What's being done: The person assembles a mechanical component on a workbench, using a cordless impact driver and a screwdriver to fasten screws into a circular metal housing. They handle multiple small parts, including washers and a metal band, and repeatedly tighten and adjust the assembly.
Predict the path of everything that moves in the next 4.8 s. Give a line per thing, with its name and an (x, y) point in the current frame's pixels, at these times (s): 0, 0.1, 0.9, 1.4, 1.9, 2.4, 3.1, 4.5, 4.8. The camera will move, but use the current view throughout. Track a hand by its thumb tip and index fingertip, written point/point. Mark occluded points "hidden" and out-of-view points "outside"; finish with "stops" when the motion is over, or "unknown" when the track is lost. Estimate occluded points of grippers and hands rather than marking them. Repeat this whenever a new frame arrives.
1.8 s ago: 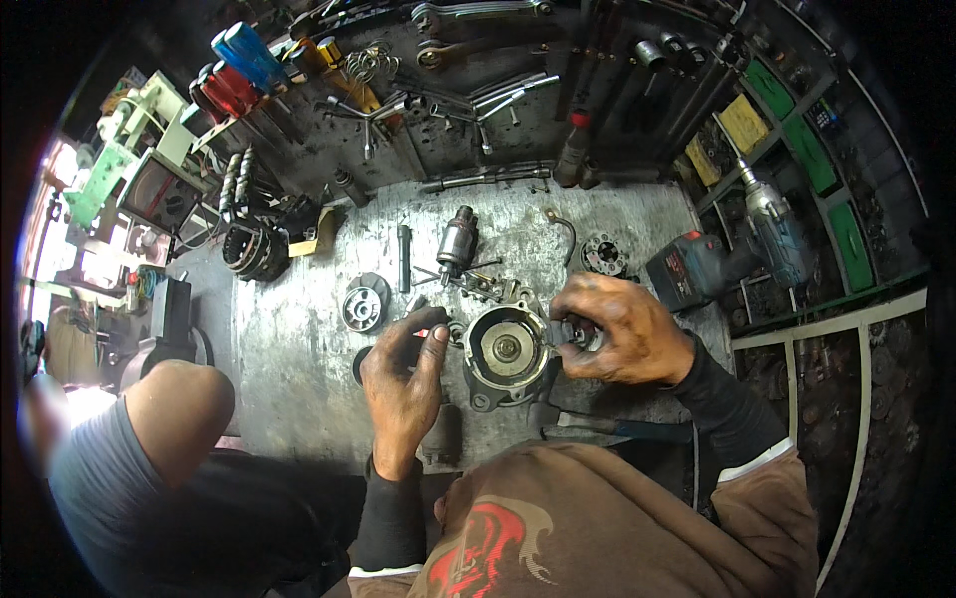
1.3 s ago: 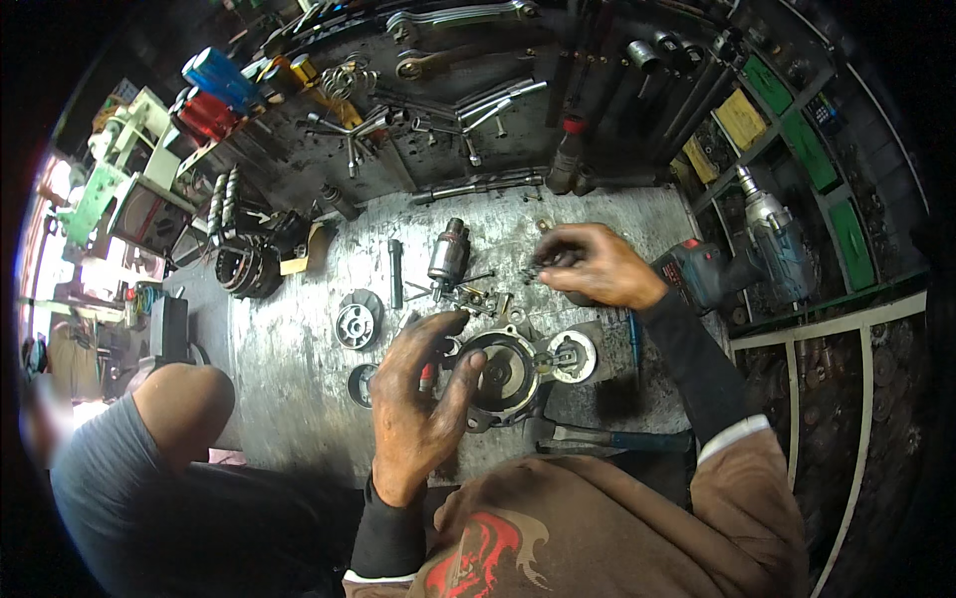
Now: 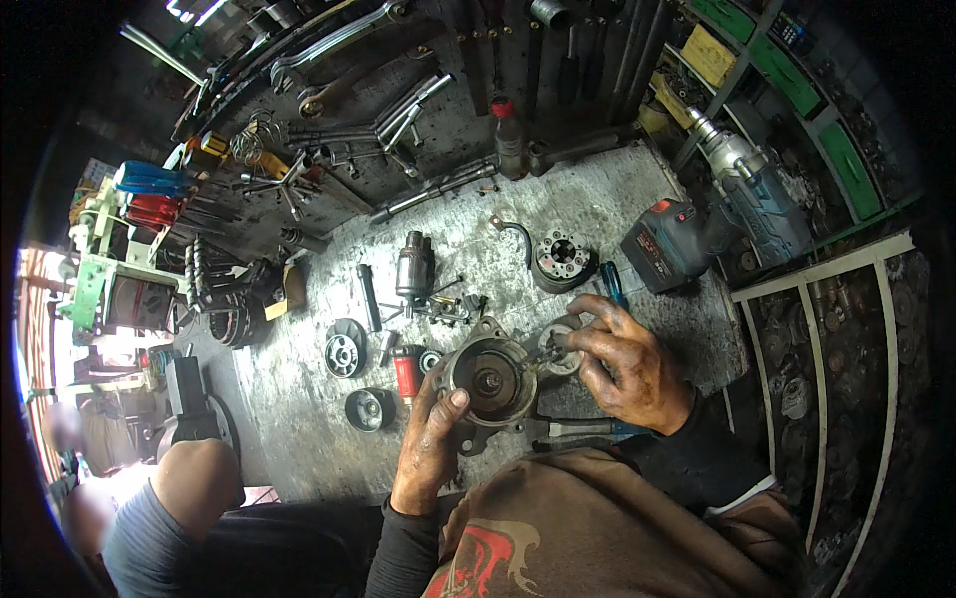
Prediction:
left hand: (460, 393)/(458, 362) (462, 397)/(459, 362) (469, 400)/(459, 359) (473, 402)/(463, 359) (468, 402)/(468, 356) (474, 396)/(470, 359) (484, 398)/(464, 356) (452, 426)/(428, 388) (424, 508)/(403, 487)
right hand: (579, 364)/(569, 340) (582, 370)/(567, 340) (573, 370)/(563, 335) (570, 363)/(563, 338) (564, 354)/(564, 339) (563, 353)/(567, 339) (546, 391)/(523, 351) (498, 277)/(484, 251) (517, 215)/(500, 191)

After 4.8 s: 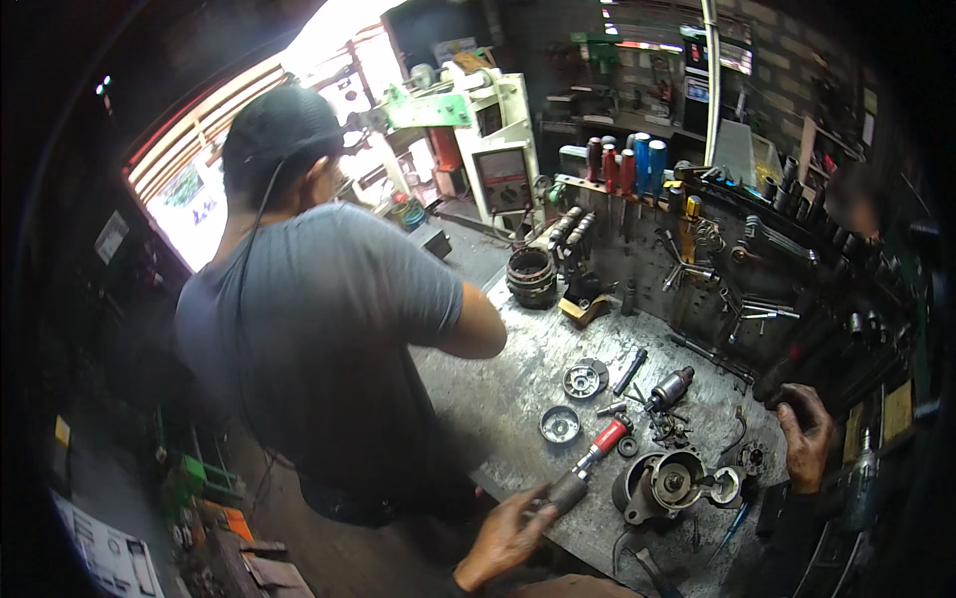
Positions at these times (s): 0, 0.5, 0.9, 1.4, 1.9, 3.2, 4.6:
left hand: (554, 511)/(542, 487) (411, 583)/(405, 571) (312, 564)/(313, 557) (268, 487)/(270, 485) (271, 393)/(274, 394) (380, 221)/(385, 219) (390, 221)/(394, 216)
right hand: (779, 411)/(781, 394) (467, 586)/(473, 566) (496, 574)/(512, 566) (432, 564)/(446, 568) (347, 526)/(355, 536) (292, 436)/(294, 444) (265, 406)/(264, 416)

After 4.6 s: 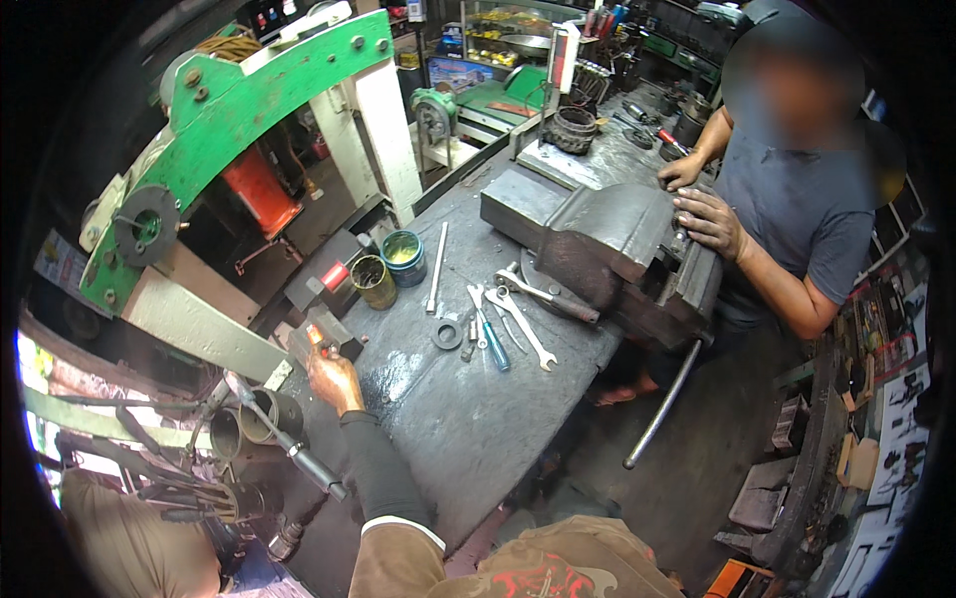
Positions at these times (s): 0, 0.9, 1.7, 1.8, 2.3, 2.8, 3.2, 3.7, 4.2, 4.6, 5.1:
cylindrical motor armature: hidden hidden hidden hidden hidden hidden (638, 111) (638, 111) (622, 120) (666, 96) (735, 115)
left hand: (332, 353)/(323, 344) (465, 374)/(449, 363) (685, 428)/(681, 423) (672, 426)/(665, 424) (682, 423)/(674, 431) (721, 392)/(714, 401) (725, 307)/(717, 315) (695, 152)/(684, 155) (622, 122)/(607, 124) (669, 107)/(652, 97) (739, 123)/(724, 112)
right hand: (646, 574)/(650, 576) (664, 550)/(666, 551) (747, 458)/(743, 464) (758, 442)/(752, 449) (781, 419)/(776, 423) (784, 385)/(784, 389) (787, 346)/(784, 348) (757, 243)/(758, 246) (755, 208)/(753, 212) (743, 149)/(738, 152) (736, 130)/(717, 110)

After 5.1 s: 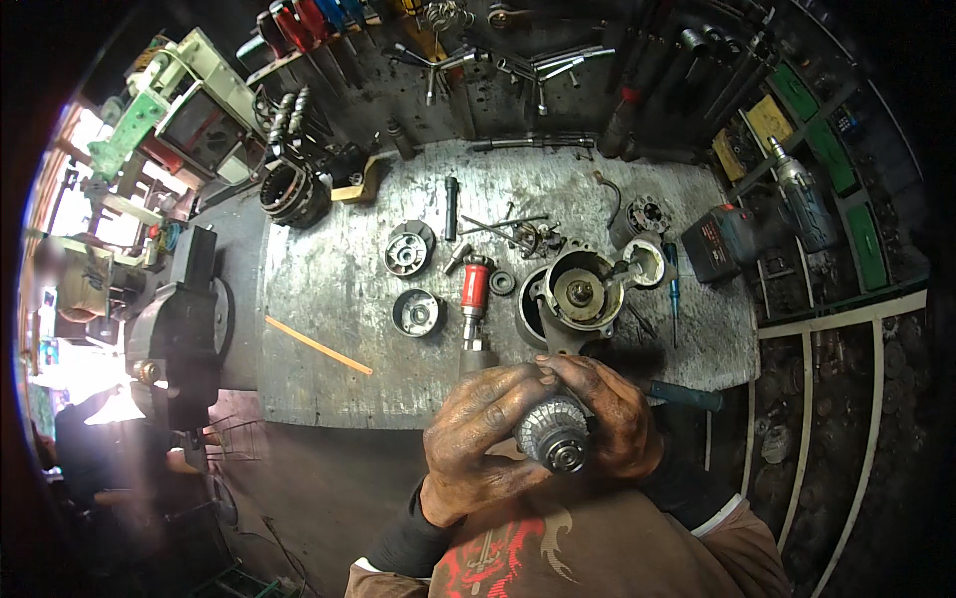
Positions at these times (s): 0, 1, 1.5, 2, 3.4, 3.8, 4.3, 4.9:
cylindrical motor armature: (551, 429) (466, 420) (472, 405) (480, 408) (486, 419) (491, 418) (482, 416) (459, 402)
left hand: (566, 450)/(539, 381) (492, 445)/(476, 377) (501, 452)/(475, 364) (509, 467)/(477, 368) (501, 459)/(475, 376) (502, 456)/(475, 374) (503, 463)/(476, 377) (478, 433)/(461, 380)
right hand: (542, 445)/(544, 354) (477, 448)/(486, 358) (475, 464)/(500, 365) (481, 470)/(497, 380) (490, 489)/(510, 392) (497, 490)/(516, 395) (489, 477)/(485, 403) (471, 457)/(465, 412)

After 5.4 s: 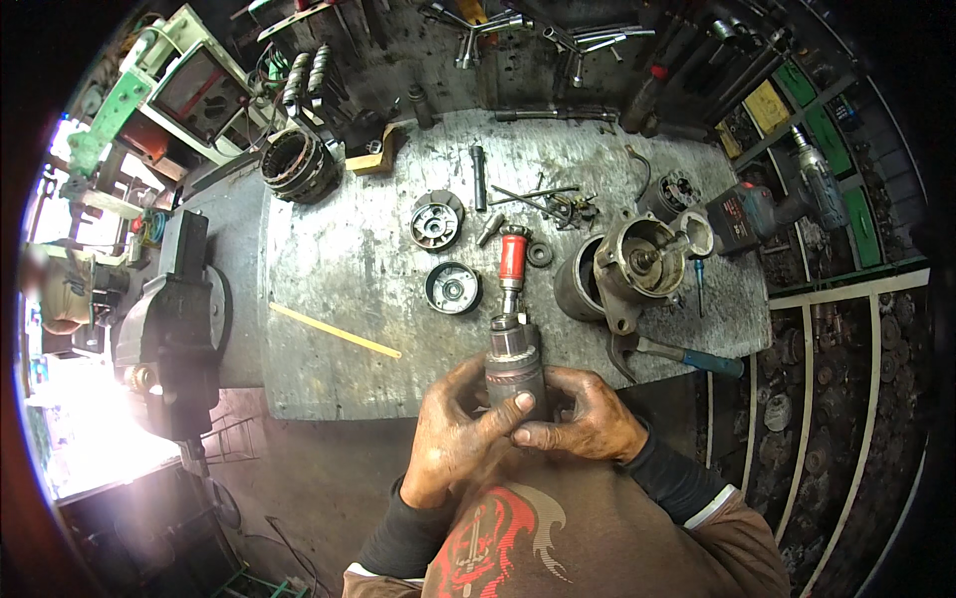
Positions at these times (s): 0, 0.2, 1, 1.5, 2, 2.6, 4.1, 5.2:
cast metal starter motor housing with pinion gear: (644, 259) (644, 259) (644, 259) (644, 259) (644, 259) (649, 256) (586, 264) (594, 265)
cylindrical motor armature: (514, 375) (460, 371) (411, 327) stops
left hand: (525, 399)/(510, 366) (473, 378)/(465, 361) (405, 322)/(373, 307) (408, 310)/(364, 295) (635, 284)/(615, 222) (665, 323)/(587, 215) (537, 299)/(553, 275) (553, 300)/(565, 281)
right hand: (521, 440)/(512, 391) (617, 461)/(606, 388) (689, 393)/(687, 379) (700, 325)/(698, 314) (654, 327)/(649, 289) (641, 325)/(685, 239) (654, 304)/(655, 258) (659, 299)/(657, 272)

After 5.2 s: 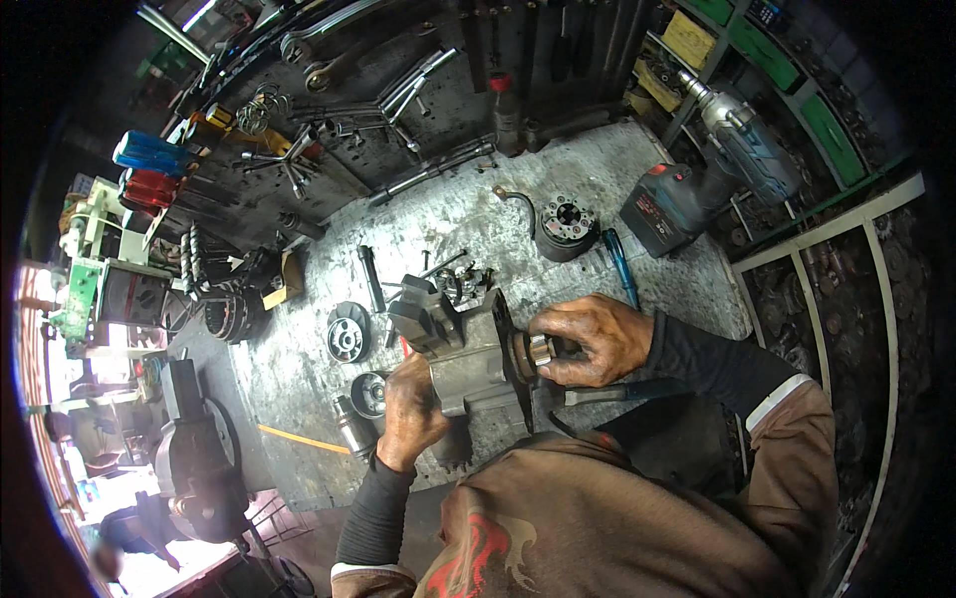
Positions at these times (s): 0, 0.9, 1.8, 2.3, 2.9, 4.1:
cast metal starter motor housing with pinion gear: (471, 356) (474, 359) (474, 362) (471, 360) (490, 350) (378, 426)
left hand: (450, 393)/(455, 373) (454, 405)/(455, 376) (450, 402)/(458, 377) (425, 341)/(413, 311) (470, 316)/(430, 278) (300, 416)/(308, 379)
right hand: (547, 373)/(542, 340) (552, 377)/(541, 337) (546, 375)/(539, 345) (546, 368)/(552, 341) (549, 366)/(558, 340) (621, 318)/(617, 319)

